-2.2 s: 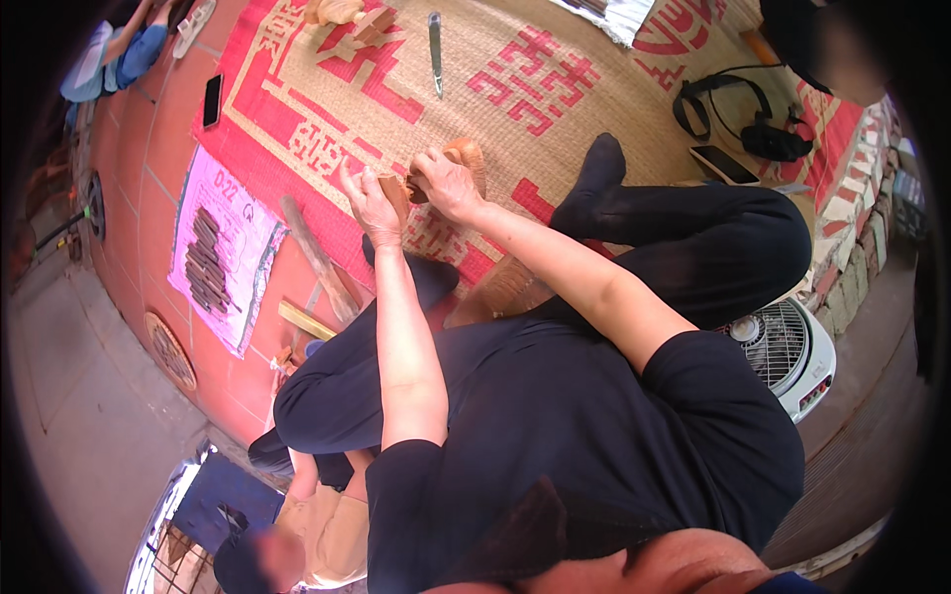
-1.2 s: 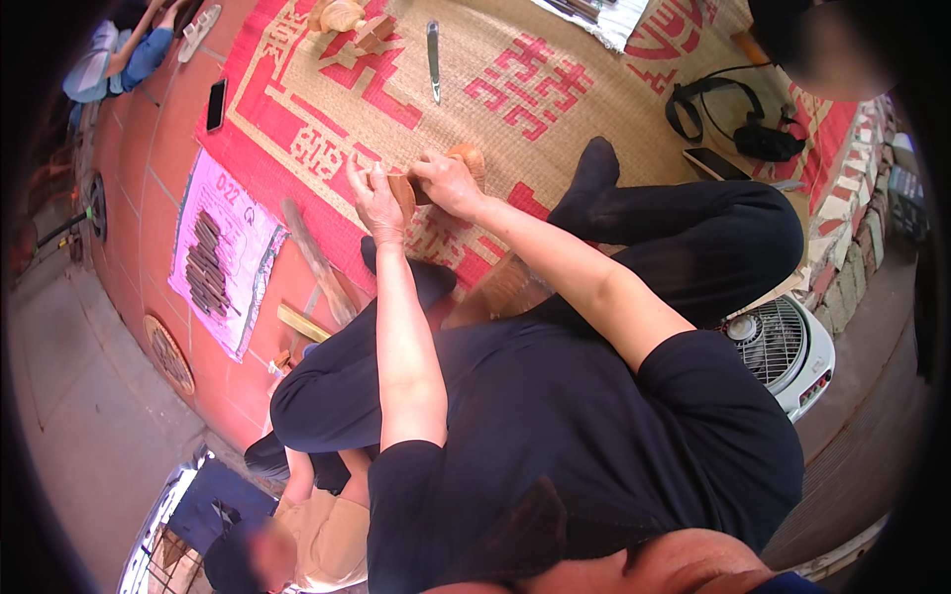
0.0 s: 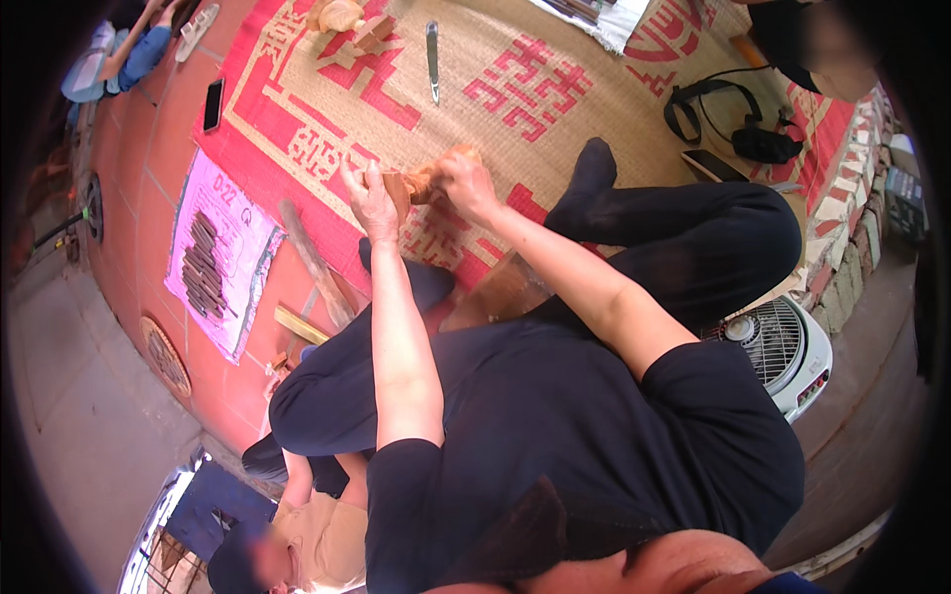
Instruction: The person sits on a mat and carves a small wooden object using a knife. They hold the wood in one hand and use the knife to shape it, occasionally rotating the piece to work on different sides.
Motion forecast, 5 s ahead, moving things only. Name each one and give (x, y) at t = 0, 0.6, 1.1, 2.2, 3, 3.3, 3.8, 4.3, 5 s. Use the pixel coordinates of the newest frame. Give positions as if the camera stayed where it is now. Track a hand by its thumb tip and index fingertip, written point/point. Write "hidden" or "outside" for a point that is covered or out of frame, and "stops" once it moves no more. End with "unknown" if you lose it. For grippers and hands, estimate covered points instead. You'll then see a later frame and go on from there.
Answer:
small dark piece of sandpaper: (437, 178) (416, 179) (420, 185) (423, 183) (449, 168) (414, 175) (424, 174) (419, 178) (415, 156)
right hand: (440, 179)/(432, 181) (424, 178)/(416, 176) (430, 182)/(421, 180) (433, 181)/(423, 181) (449, 167)/(444, 163) (418, 167)/(419, 166) (426, 173)/(422, 172) (424, 177)/(423, 174) (419, 158)/(414, 155)

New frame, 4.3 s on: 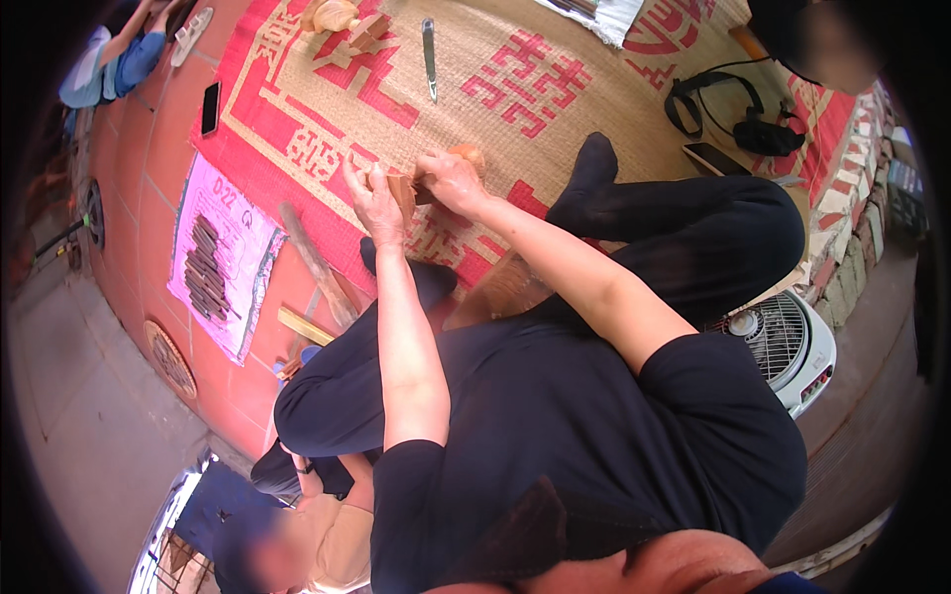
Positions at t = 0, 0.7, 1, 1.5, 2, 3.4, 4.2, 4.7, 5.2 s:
small dark piece of sandpaper: (418, 178) (412, 156) (429, 166) (419, 157) (413, 157) (422, 157) (431, 143) (414, 151) (434, 146)
left hand: (376, 166)/(350, 155) (384, 162)/(358, 149) (378, 165)/(353, 152) (376, 164)/(352, 150) (383, 163)/(359, 149) (385, 158)/(360, 146) (389, 157)/(364, 144) stops
right hand: (422, 176)/(422, 174) (416, 158)/(411, 155) (435, 165)/(429, 165) (423, 155)/(418, 154) (418, 159)/(412, 158) (420, 160)/(417, 157) (431, 147)/(431, 146) (412, 159)/(414, 154) (430, 146)/(437, 142)

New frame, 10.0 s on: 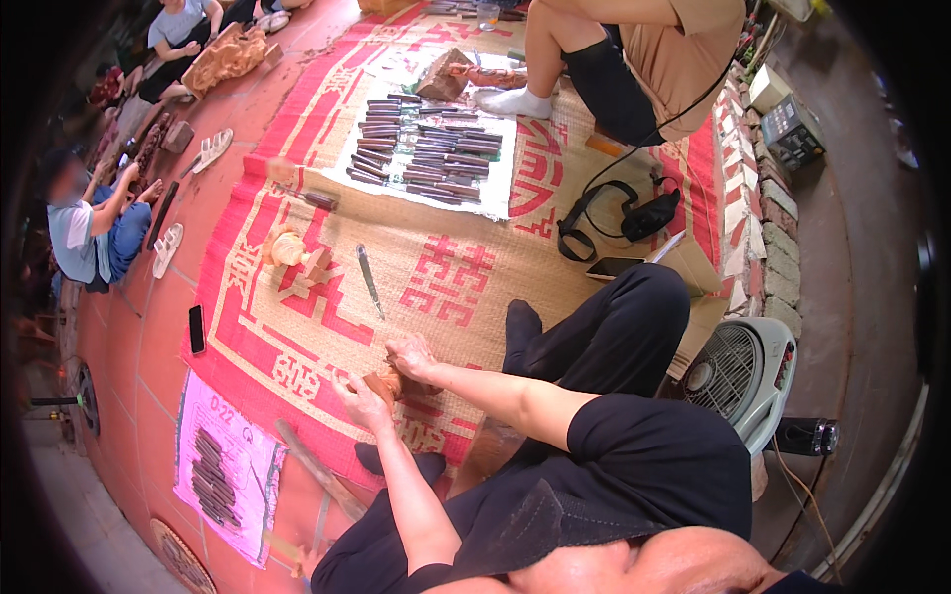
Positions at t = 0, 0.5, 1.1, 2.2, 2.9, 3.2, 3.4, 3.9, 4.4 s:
carved brown wooden figurine: (392, 382) (391, 380) (391, 384) (400, 389) (411, 384) (408, 386) (404, 383) stops
left hand: (350, 374)/(332, 369) (350, 373)/(331, 369) (350, 377)/(335, 374) (361, 375)/(343, 371) (378, 366)/(354, 357) (374, 368)/(350, 361) (373, 369)/(350, 362) (362, 373)/(341, 369) (348, 377)/(333, 373)

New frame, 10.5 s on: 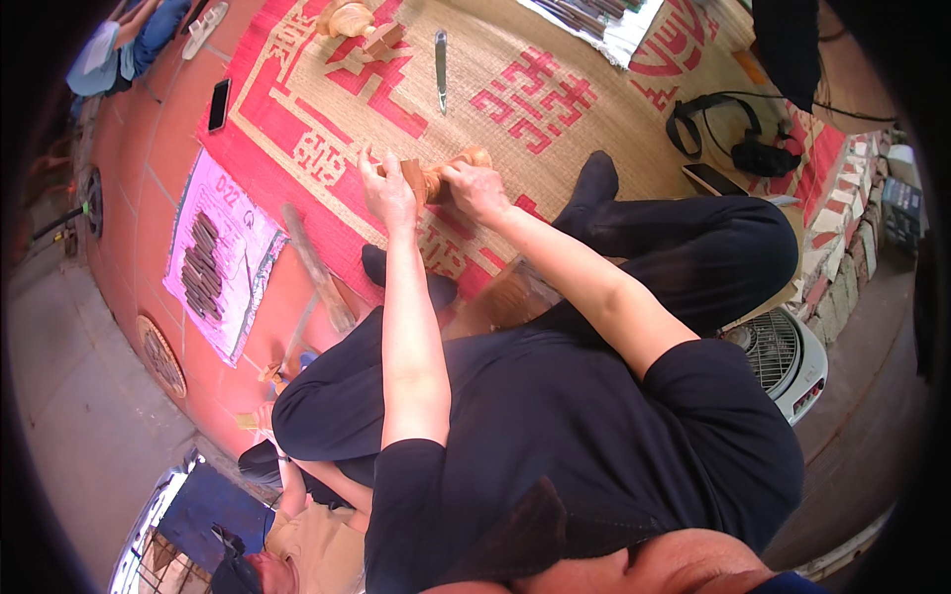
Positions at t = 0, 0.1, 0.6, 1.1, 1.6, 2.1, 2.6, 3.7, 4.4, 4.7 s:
small dark piece of sandpaper: (444, 177) (452, 173) (446, 170) (437, 171) (475, 158) (474, 160) (470, 161) (450, 162) (442, 154) (462, 166)
left hand: (391, 152)/(367, 146) (392, 151)/(368, 145) (386, 156)/(365, 150) (386, 157)/(366, 151) (364, 169)/(355, 164) (368, 166)/(361, 161) (409, 161)/(387, 152) (423, 145)/(400, 142) (429, 144)/(406, 138) (436, 139)/(412, 131)
right hand: (451, 179)/(443, 175) (458, 179)/(451, 176) (452, 172)/(447, 170) (448, 171)/(442, 169) (475, 161)/(474, 154) (474, 163)/(470, 155) (472, 165)/(469, 155) (460, 170)/(456, 169) (454, 165)/(453, 164) (465, 174)/(464, 171)

